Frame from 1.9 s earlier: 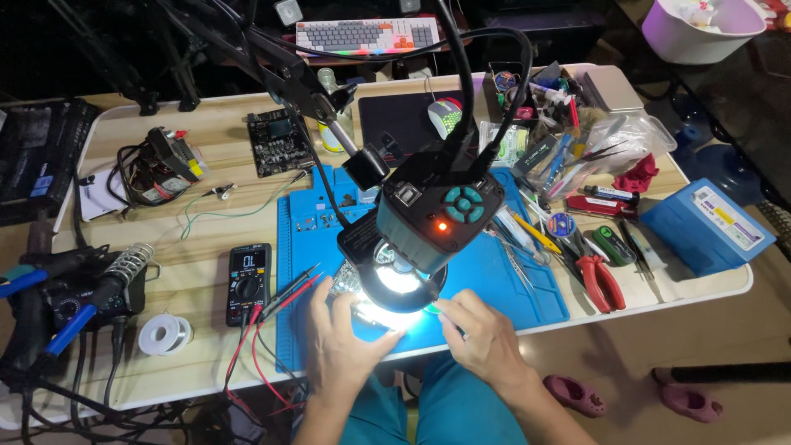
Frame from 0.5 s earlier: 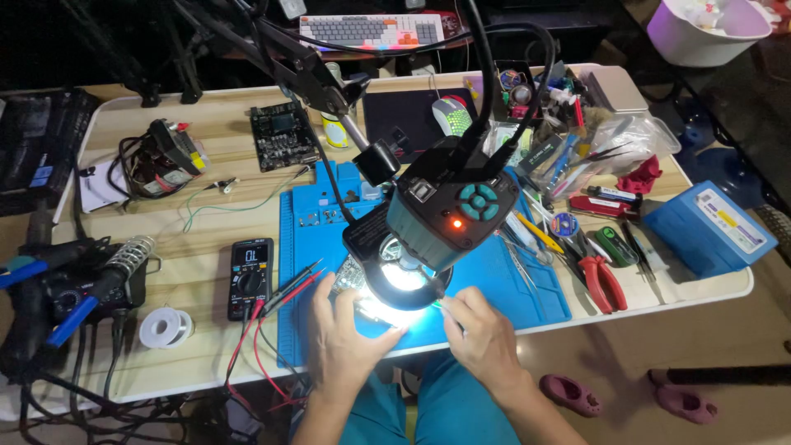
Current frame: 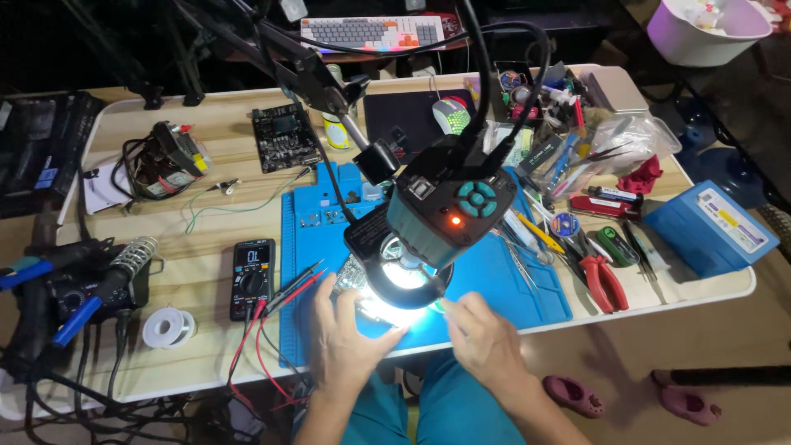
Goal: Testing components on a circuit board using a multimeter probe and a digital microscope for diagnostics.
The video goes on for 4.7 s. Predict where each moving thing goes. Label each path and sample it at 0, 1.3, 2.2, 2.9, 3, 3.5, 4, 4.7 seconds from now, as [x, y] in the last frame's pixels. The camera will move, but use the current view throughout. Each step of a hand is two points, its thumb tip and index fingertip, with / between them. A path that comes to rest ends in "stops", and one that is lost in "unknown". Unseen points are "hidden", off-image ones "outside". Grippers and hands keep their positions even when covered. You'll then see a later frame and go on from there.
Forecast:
green and white toothbrush: [436, 307] hidden [434, 304] [442, 312] [437, 308] [451, 304] [452, 290] [451, 294]
right hand: [451, 317]/[444, 302] [444, 311]/[452, 319] [451, 310]/[445, 298] [459, 322]/[453, 309] [456, 320]/[449, 304] [468, 318]/[461, 300] [462, 295]/[455, 287] [459, 298]/[453, 292]

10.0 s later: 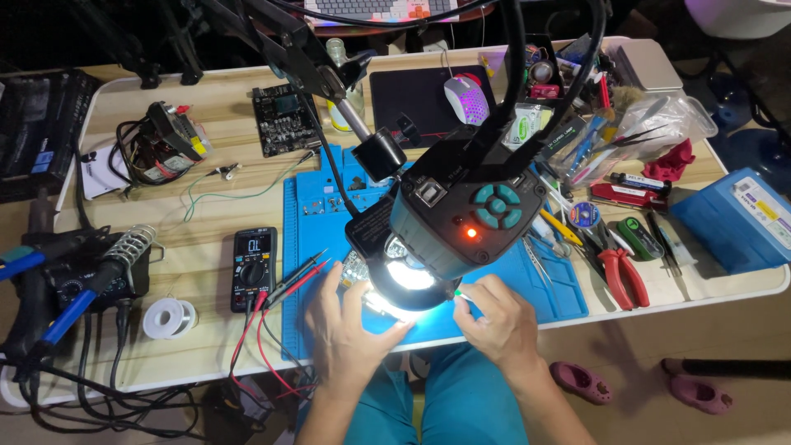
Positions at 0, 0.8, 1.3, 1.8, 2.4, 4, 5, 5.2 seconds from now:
green and white toothbrush: [459, 293] [458, 293] [458, 293] [457, 292] [480, 284] [491, 283] stops
red multimeter probe: [302, 278] [302, 278] [302, 278] [302, 278] [302, 278] [456, 365] [453, 264] [453, 273]
black multimeter probe: [298, 271] [298, 271] [298, 271] [298, 271] [298, 271] [423, 399] [358, 279] [358, 269]
left hand: [408, 322]/[366, 287] [410, 321]/[367, 287] [411, 323]/[368, 287] [410, 325]/[368, 287] [418, 330]/[363, 283] [417, 397]/[419, 360] [369, 281]/[369, 271] [369, 272]/[363, 261]
right hand: [468, 296]/[463, 294] [470, 296]/[463, 295] [471, 296]/[464, 296] [470, 296]/[464, 295] [500, 281]/[491, 274] [456, 372]/[444, 370] [435, 261]/[427, 270] [432, 264]/[424, 272]

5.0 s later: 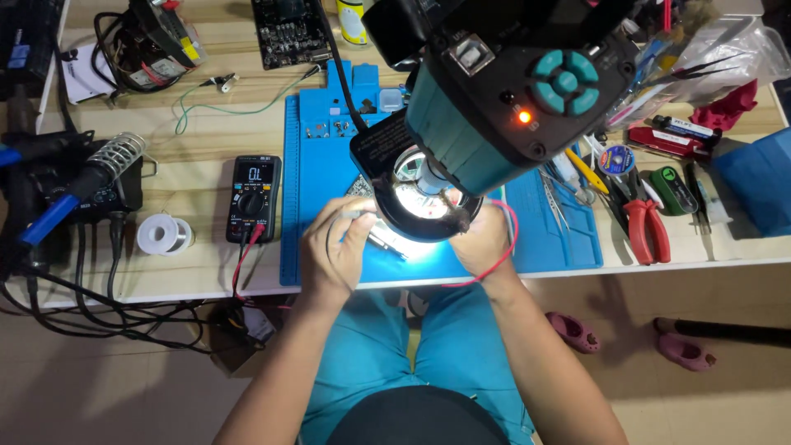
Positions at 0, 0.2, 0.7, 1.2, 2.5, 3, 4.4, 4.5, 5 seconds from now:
black multimeter probe: [361, 214] [361, 203] [365, 211] [366, 211] [368, 209] [373, 208] [377, 208] stops
right hand: [444, 200]/[435, 208] [440, 203]/[431, 211] [440, 205]/[432, 211] [436, 205]/[429, 210] [431, 208]/[425, 211] [422, 215]/[417, 216] [414, 223]/[410, 220] [413, 222]/[410, 220] [406, 228]/[403, 225]

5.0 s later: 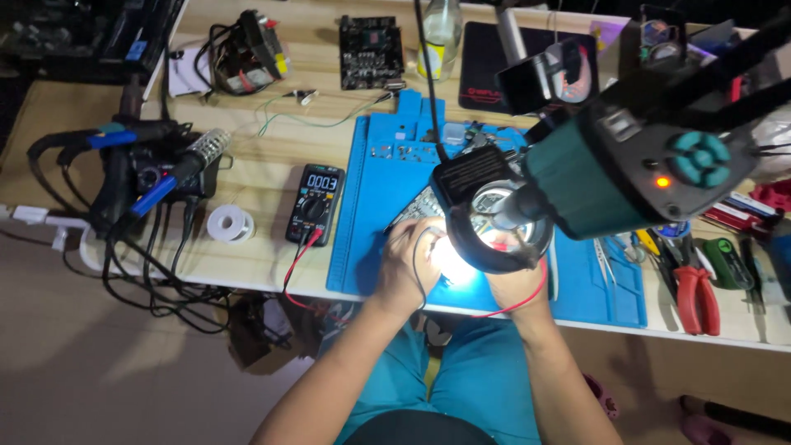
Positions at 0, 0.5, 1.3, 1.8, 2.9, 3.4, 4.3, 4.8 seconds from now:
black multimeter probe: [435, 230] [436, 231] [425, 242] [380, 258] [408, 240] stops
left hand: [438, 232]/[442, 234] [439, 233]/[442, 235] [432, 240]/[436, 230] [398, 257]/[405, 256] [413, 250]/[412, 230] [413, 251]/[415, 232] stops
right hand: [459, 256]/[455, 253] [454, 257]/[452, 253] [469, 255]/[468, 247] stops

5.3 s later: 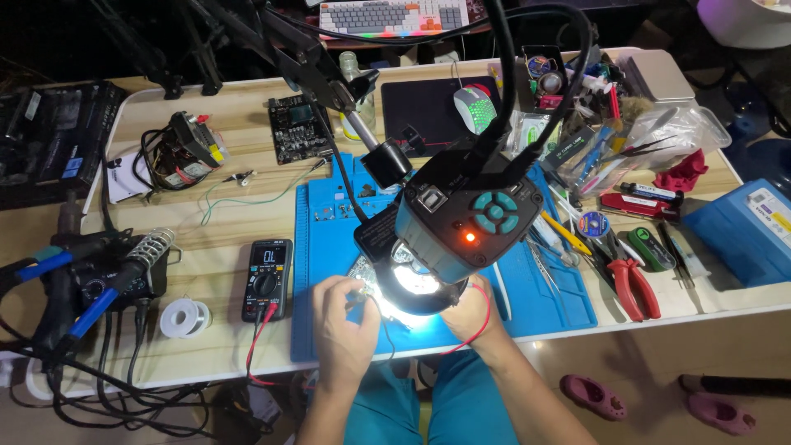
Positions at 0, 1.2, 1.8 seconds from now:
black multimeter probe: [362, 294] [372, 338] [386, 346]
left hand: [365, 301]/[365, 284] [386, 316]/[378, 302] [393, 314]/[392, 314]

